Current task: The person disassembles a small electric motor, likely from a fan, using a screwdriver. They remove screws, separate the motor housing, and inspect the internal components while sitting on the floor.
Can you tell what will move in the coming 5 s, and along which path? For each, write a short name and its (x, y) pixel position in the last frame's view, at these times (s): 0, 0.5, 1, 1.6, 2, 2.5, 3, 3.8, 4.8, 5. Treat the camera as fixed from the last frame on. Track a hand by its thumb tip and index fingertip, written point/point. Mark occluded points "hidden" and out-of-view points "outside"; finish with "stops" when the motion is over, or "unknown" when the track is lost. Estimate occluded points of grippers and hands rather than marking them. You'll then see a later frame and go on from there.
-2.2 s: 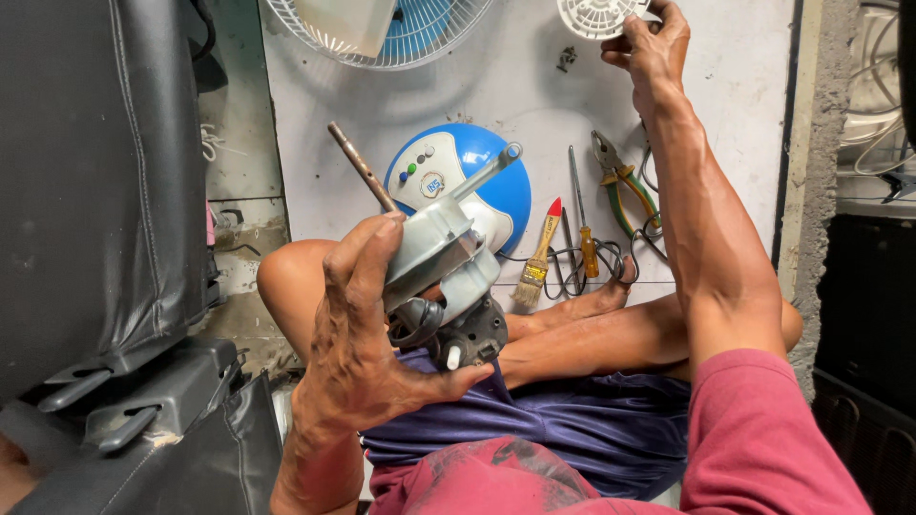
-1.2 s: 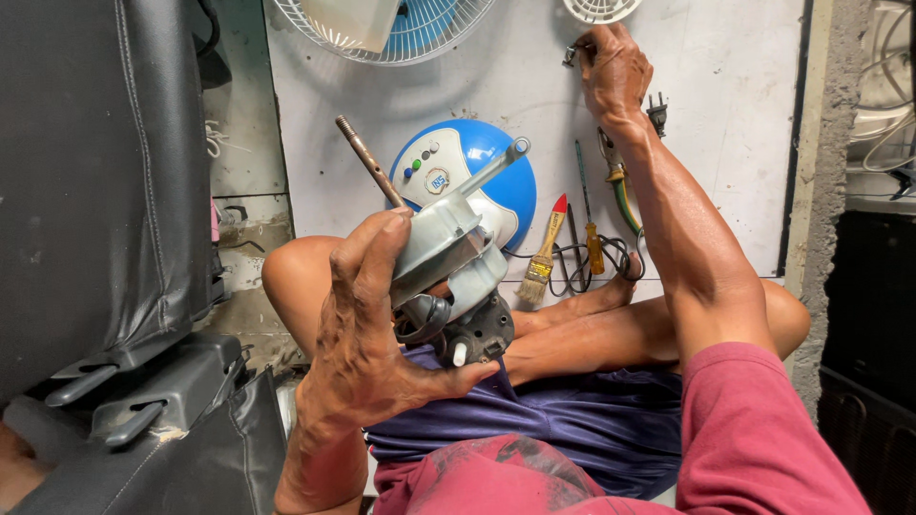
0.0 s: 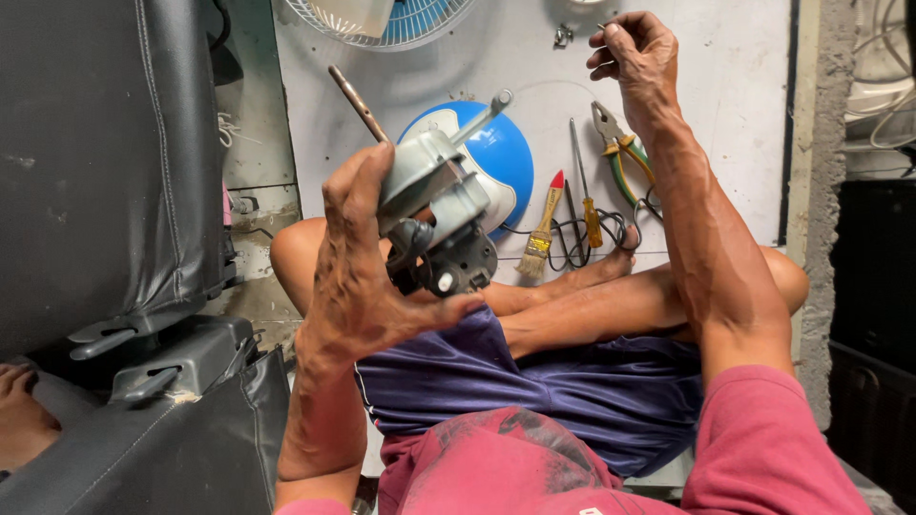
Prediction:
gray metal fan motor: (432, 207) (429, 238) (433, 226) (435, 233) (432, 232) (430, 219) (430, 208) (425, 196) stops
small metal screw: (601, 27) (568, 176) (557, 261) (551, 278) (558, 225) hidden hidden hidden hidden hidden
left hand: (479, 304)/(376, 155) (481, 325)/(378, 176) (482, 293)/(372, 170) (479, 291)/(374, 174) (479, 292)/(380, 177) (475, 314)/(372, 163) (473, 304)/(375, 156) (477, 289)/(376, 151) stops
right hand: (609, 26)/(609, 31) (575, 183)/(571, 173) (557, 271)/(561, 256) (556, 280)/(552, 272) (563, 230)/(559, 221) (580, 75)/(578, 72) (572, 41)/(569, 26) (575, 40)/(572, 37) (607, 38)/(595, 32) (596, 51)/(591, 45)

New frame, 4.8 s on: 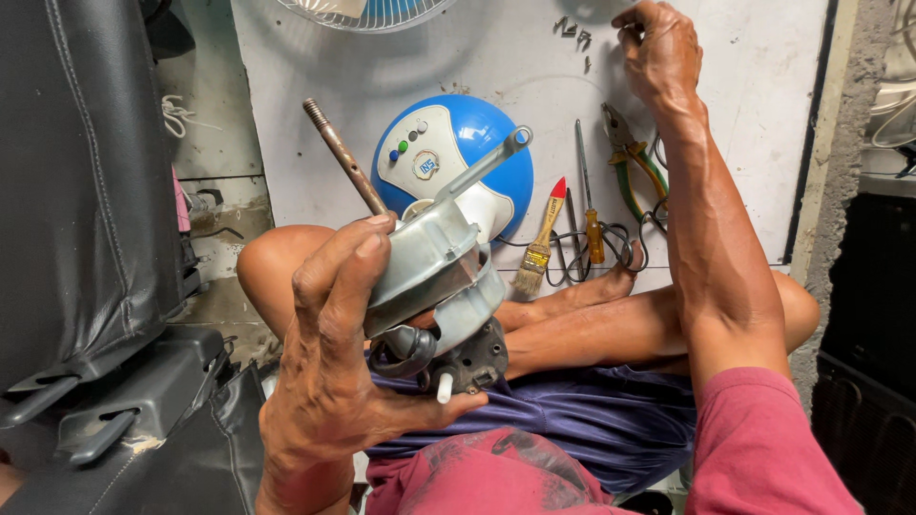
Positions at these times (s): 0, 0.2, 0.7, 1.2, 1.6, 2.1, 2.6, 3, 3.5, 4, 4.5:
gray metal fan motor: (437, 290) (436, 290) (442, 296) (428, 329) (418, 353) (428, 300) (424, 337) (418, 346) (419, 339) (420, 338) (429, 333)
small metal screw: hidden (608, 48) (577, 126) (508, 305) (459, 360) (473, 383) (453, 392) (447, 399) (446, 398) (445, 390) (457, 394)
left hand: (489, 395)/(371, 249) (489, 393)/(371, 246) (490, 403)/(375, 243) (487, 412)/(361, 272) (482, 417)/(352, 291) (479, 360)/(347, 248) (484, 382)/(357, 296) (485, 397)/(353, 303) (494, 399)/(354, 285) (479, 383)/(349, 297) (480, 378)/(354, 298)
right hand: (627, 30)/(614, 23) (613, 45)/(608, 37) (596, 55)/(607, 55) (513, 322)/(524, 327) (468, 391)/(472, 397) (487, 429)/(484, 423) (459, 426)/(470, 440) (443, 445)/(467, 442) (440, 442)/(456, 443) (446, 431)/(459, 436) (464, 433)/(470, 444)

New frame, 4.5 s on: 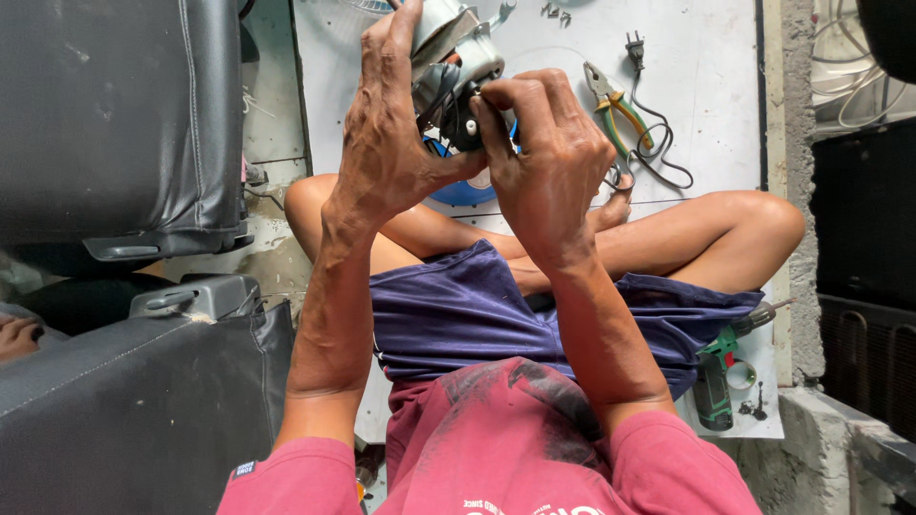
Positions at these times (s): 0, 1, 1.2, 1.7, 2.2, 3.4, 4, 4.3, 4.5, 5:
yellow-handled screwdriver: (562, 33) (562, 33) (562, 33) (562, 33) (562, 33) (614, 119) (586, 198) (573, 198) stops
left hand: (492, 143)/(408, 2) (496, 139)/(411, 2) (492, 140)/(411, 5) (496, 139)/(412, 1) (511, 152)/(414, 4) stops
right hand: (480, 92)/(485, 96) (476, 90)/(485, 94) (477, 87)/(490, 94) (479, 84)/(491, 94) (599, 83)/(597, 94) (622, 160)/(624, 154) (614, 252)/(633, 226) (600, 246)/(615, 221) (601, 245)/(616, 219) (594, 244)/(609, 219)

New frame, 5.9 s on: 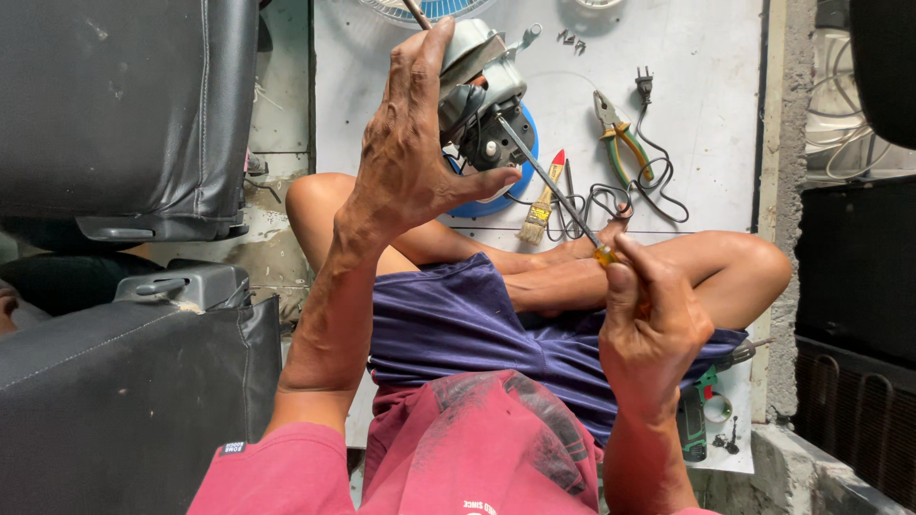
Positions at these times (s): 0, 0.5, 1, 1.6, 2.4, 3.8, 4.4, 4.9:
yellow-handled screwdriver: (581, 225) (582, 229) (581, 232) (580, 232) (576, 225) (577, 220) (577, 218) (632, 74)
left hand: (527, 172)/(446, 24) (529, 171)/(448, 23) (531, 173)/(450, 22) (531, 171)/(452, 19) (531, 171)/(456, 22) (531, 172)/(454, 19) (533, 172)/(458, 19) (512, 190)/(432, 20)
right hand: (614, 265)/(623, 242) (600, 267)/(619, 237) (613, 271)/(621, 230) (593, 273)/(607, 240) (590, 272)/(600, 239) (594, 264)/(589, 216) (593, 256)/(585, 213) (633, 96)/(632, 82)

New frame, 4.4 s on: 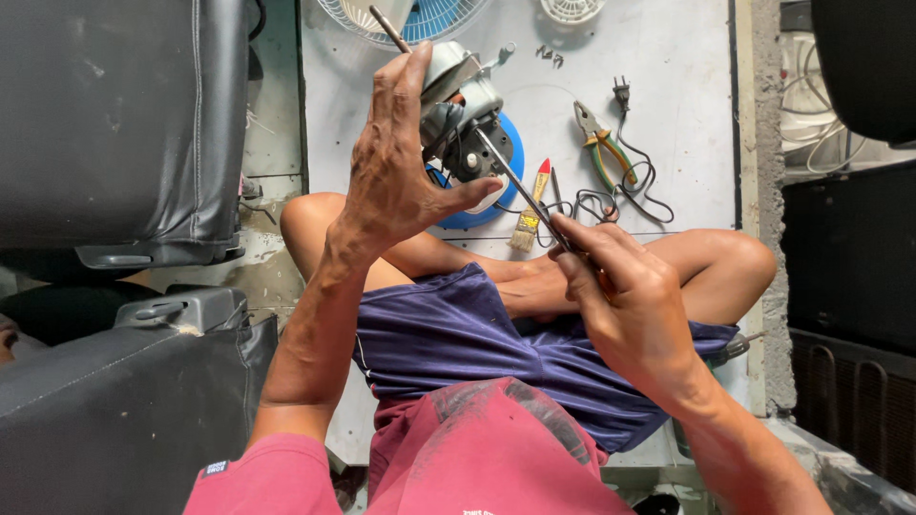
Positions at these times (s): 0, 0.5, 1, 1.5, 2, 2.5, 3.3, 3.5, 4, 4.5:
yellow-handled screwdriver: (550, 226) (602, 87) (567, 48) (557, 39) (646, 75) (586, 224) (527, 238) (536, 229) (574, 216) (587, 221)
small metal screw: hidden hidden hidden hidden (607, 78) (539, 233) (474, 244) (484, 240) hidden hidden
black wired capacitor: hidden (431, 189) (431, 189) (431, 189) (431, 189) (427, 192) (409, 228) (396, 233) (480, 240) (485, 235)
left hand: (505, 185)/(424, 48) (485, 203)/(400, 51) (361, 180)/(334, 152) (380, 190)/(368, 168) (385, 205)/(391, 191) (412, 204)/(412, 183) (419, 238)/(406, 210) (407, 242)/(394, 213) (464, 258)/(455, 233) (490, 254)/(473, 224)
right hand: (567, 261)/(556, 220) (604, 107)/(603, 95) (562, 55)/(567, 55) (553, 44)/(562, 45) (611, 83)/(613, 76) (544, 236)/(545, 226) (480, 250)/(483, 238) (492, 243)/(493, 233) (527, 227)/(531, 217) (539, 231)/(542, 224)

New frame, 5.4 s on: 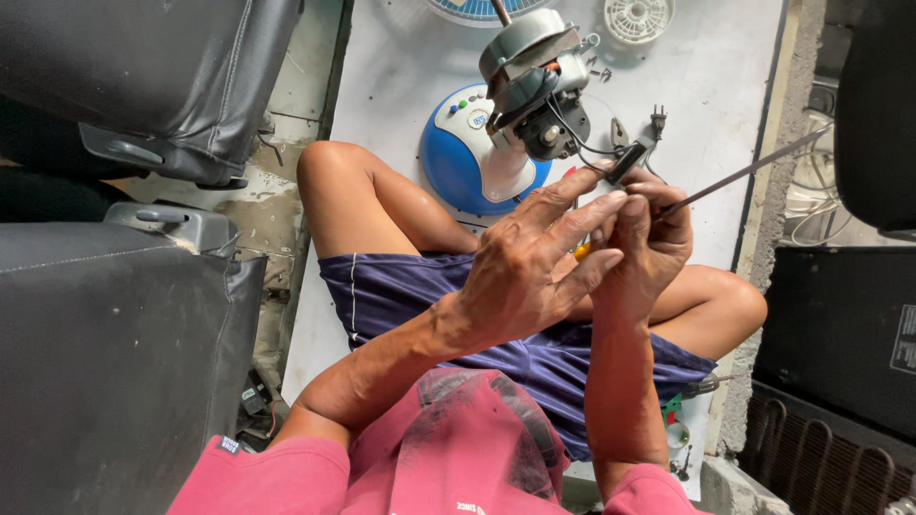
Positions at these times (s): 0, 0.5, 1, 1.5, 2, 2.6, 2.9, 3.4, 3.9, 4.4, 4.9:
gray metal fan motor: (537, 83) (537, 83) (547, 107) (546, 112) (542, 112) (543, 110) (543, 107) stops
yellow-handled screwdriver: (684, 202) (648, 173) (613, 239) (582, 202) (584, 191) (579, 195) (575, 193) (576, 193) (576, 191) (593, 272) (566, 236)
small metal screw: hidden hidden hidden (519, 163) (523, 152) (517, 152) (517, 150) (522, 151) (526, 150) stops
black wired capacitor: (625, 163) (587, 172) (579, 172) stops
left hand: (617, 253)/(619, 196) (572, 237)/(580, 184) (502, 140)/(491, 127) (508, 148)/(505, 137) (513, 152)/(510, 148) (510, 149)/(513, 146) (507, 147)/(511, 143) (508, 149)/(510, 147) (514, 151)/(515, 150) (519, 153)/(517, 146) (523, 153)/(524, 146)
right hand: (639, 200)/(634, 201) (613, 164)/(612, 166) (560, 213)/(564, 211) (530, 179)/(537, 173) (532, 167)/(537, 169) (528, 164)/(525, 165) (526, 160)/(526, 162) (526, 162)/(527, 160) (536, 160)/(530, 172) (565, 261)/(588, 227) (574, 273)/(582, 246)

